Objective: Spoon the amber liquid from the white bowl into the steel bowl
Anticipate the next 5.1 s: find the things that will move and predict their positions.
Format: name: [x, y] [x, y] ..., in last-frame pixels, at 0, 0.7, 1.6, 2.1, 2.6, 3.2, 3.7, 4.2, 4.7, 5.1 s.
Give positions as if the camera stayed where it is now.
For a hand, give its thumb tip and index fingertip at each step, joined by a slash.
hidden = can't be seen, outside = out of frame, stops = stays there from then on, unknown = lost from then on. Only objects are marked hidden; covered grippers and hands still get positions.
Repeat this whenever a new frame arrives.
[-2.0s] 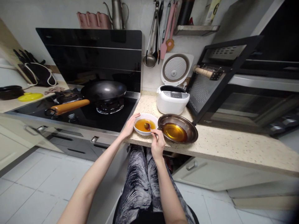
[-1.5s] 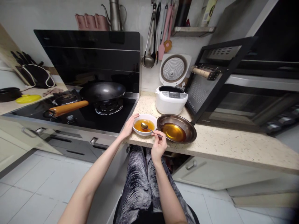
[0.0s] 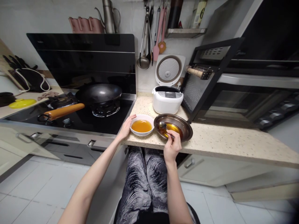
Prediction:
metal spoon: [166, 130] [165, 129] [160, 129] [163, 130] [157, 128] [147, 131] [147, 131] [152, 128] [166, 128] [167, 130]
right hand: [170, 135]/[167, 132] [168, 138]/[161, 133] [164, 138]/[160, 136] [166, 136]/[161, 132] [163, 137]/[159, 135] [150, 133]/[147, 132] [154, 133]/[152, 132] [160, 133]/[158, 132] [173, 134]/[171, 133] [171, 136]/[168, 133]

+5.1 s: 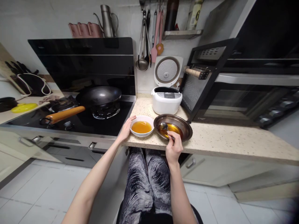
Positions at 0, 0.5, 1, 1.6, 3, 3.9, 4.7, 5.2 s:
metal spoon: [167, 131] [167, 130] [160, 129] [147, 131] [153, 129] [167, 130] [165, 129] [147, 129]
right hand: [171, 136]/[168, 134] [171, 138]/[165, 133] [166, 137]/[163, 136] [150, 134]/[147, 133] [159, 133]/[157, 132] [169, 136]/[165, 133] [168, 136]/[164, 133] [150, 136]/[146, 134]

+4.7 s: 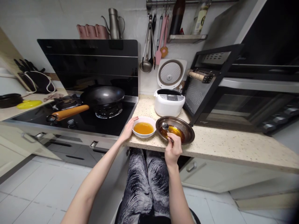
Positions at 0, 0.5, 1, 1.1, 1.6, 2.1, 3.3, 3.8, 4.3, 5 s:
metal spoon: [168, 131] [149, 130] [148, 132] [148, 133] [149, 132] [153, 132] [167, 130] [167, 132] [168, 131] [151, 131]
right hand: [170, 138]/[166, 135] [153, 137]/[148, 135] [151, 136]/[148, 134] [152, 135]/[148, 135] [154, 137]/[150, 137] [157, 138]/[155, 136] [172, 137]/[171, 135] [169, 140]/[164, 134] [170, 140]/[165, 134] [153, 137]/[148, 135]

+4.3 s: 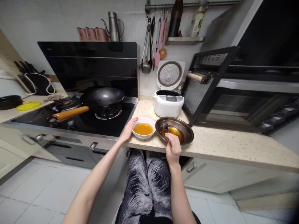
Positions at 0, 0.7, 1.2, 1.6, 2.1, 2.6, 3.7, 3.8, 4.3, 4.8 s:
metal spoon: [167, 131] [150, 132] [149, 133] [150, 133] [160, 130] [166, 132] [158, 131] [153, 131] [149, 133] [148, 133]
right hand: [170, 141]/[164, 135] [152, 138]/[148, 136] [152, 136]/[150, 135] [155, 137]/[152, 137] [166, 137]/[164, 136] [168, 138]/[165, 135] [161, 140]/[157, 137] [156, 139]/[152, 137] [151, 136]/[148, 135] [152, 136]/[149, 136]

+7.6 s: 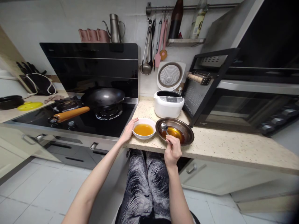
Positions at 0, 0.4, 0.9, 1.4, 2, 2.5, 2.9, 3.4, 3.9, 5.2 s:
metal spoon: [167, 132] [154, 132] [151, 133] [150, 133] [151, 133] [154, 132] [164, 131] [167, 133] [167, 131] [149, 132]
right hand: [169, 141]/[165, 138] [157, 139]/[154, 138] [154, 136]/[150, 135] [153, 137]/[150, 136] [156, 139]/[153, 137] [160, 138]/[156, 138] [170, 139]/[167, 137] [168, 142]/[162, 136] [169, 143]/[164, 139] [153, 137]/[150, 136]

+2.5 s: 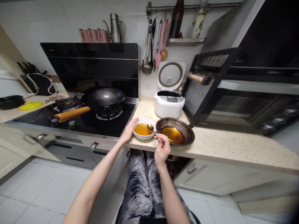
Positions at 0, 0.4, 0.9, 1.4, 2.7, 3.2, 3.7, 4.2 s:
metal spoon: [155, 132] [164, 131] [168, 133] [168, 131] [149, 132] [152, 134] [161, 131] [166, 133]
right hand: [160, 139]/[156, 138] [171, 139]/[168, 137] [168, 142]/[162, 136] [170, 143]/[165, 139] [153, 137]/[151, 136] [156, 138]/[153, 138] [167, 138]/[164, 137] [169, 139]/[167, 137]

